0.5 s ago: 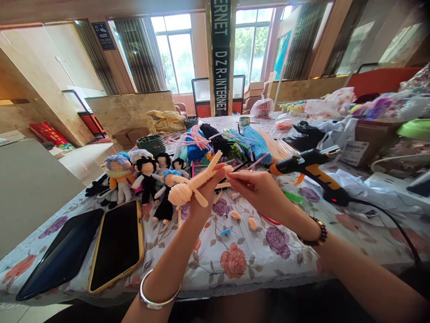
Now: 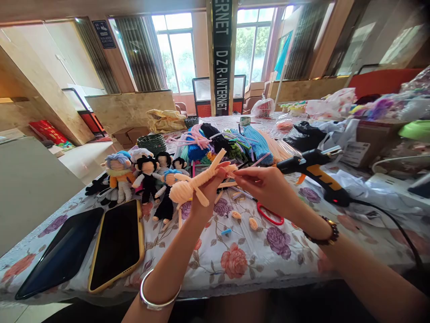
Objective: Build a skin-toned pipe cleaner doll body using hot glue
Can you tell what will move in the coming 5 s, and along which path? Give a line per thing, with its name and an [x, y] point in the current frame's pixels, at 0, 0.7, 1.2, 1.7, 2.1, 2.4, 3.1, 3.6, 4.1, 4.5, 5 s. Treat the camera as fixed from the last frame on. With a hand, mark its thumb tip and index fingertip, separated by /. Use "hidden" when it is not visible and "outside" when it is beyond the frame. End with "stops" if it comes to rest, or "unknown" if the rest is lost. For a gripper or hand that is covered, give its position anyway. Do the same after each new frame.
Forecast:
skin-toned pipe cleaner doll body: [196, 183] [202, 185] [204, 185] [203, 183] [199, 183] [197, 183] [197, 185] [200, 185] [202, 186] [197, 186] [197, 187]
left hand: [226, 168]/[228, 164] [238, 177]/[236, 169] [240, 178]/[238, 172] [242, 180]/[238, 176] [236, 175]/[229, 171] [230, 172]/[226, 168] [230, 172]/[226, 168] [234, 176]/[231, 172] [240, 181]/[233, 175] [232, 174]/[227, 171] [231, 172]/[227, 169]
right hand: [237, 181]/[230, 179] [244, 172]/[240, 175] [243, 173]/[244, 173] [245, 172]/[243, 175] [240, 174]/[243, 187] [232, 181]/[229, 191] [236, 183]/[235, 190] [242, 174]/[237, 179] [243, 171]/[244, 173] [234, 176]/[237, 190] [235, 178]/[228, 184]

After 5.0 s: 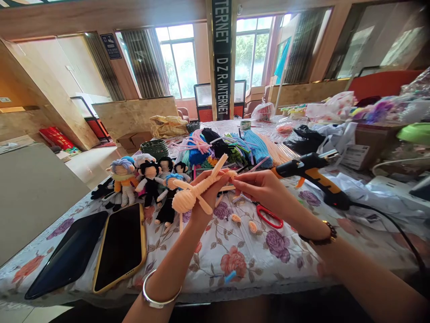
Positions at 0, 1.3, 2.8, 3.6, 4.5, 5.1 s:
red-handled scissors: [266, 214] [266, 214] [266, 214] [266, 214] [263, 211] [262, 194]
left hand: [229, 177]/[226, 174] [239, 186]/[235, 181] [237, 181]/[238, 183] [232, 177]/[231, 175] [220, 172]/[219, 170] [218, 172]/[214, 169]
right hand: [233, 182]/[227, 188] [244, 175]/[244, 177] [237, 180]/[240, 190] [238, 183]/[232, 186] [268, 217]/[278, 211] [259, 196]/[270, 199]

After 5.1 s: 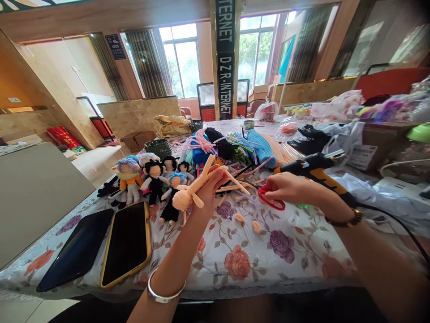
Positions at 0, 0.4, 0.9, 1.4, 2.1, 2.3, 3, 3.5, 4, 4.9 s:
red-handled scissors: [266, 194] [258, 179] [244, 190] [243, 189] [242, 192] [241, 194] [239, 196] [236, 196] [236, 196] [266, 197]
right hand: [263, 195]/[274, 199] [244, 178]/[254, 185] [231, 192]/[242, 196] [232, 191]/[241, 194] [232, 190]/[241, 198] [232, 190]/[241, 201] [235, 197]/[241, 205] [236, 202]/[244, 202] [244, 202]/[246, 202] [263, 195]/[276, 201]

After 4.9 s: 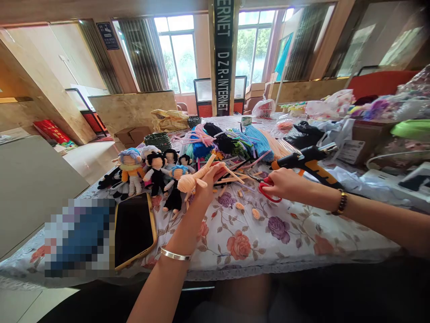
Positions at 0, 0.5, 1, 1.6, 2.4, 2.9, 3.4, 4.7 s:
skin-toned pipe cleaner doll body: [197, 177] [199, 177] [204, 177] [209, 176] [208, 175] [204, 176] [200, 176] [200, 177]
black and orange hot glue gun: [307, 159] [307, 159] [307, 159] [307, 159] [307, 159] [307, 158] hidden [281, 152]
left hand: [221, 165]/[221, 164] [226, 164]/[225, 163] [231, 164]/[231, 163] [239, 170]/[237, 167] [238, 168]/[235, 165] [233, 165]/[231, 163] [226, 163]/[223, 162] [226, 163]/[223, 161]
right hand: [262, 185]/[273, 191] [239, 172]/[253, 185] [237, 169]/[235, 176] [245, 166]/[239, 167] [261, 162]/[263, 167] [306, 168]/[308, 163] unknown

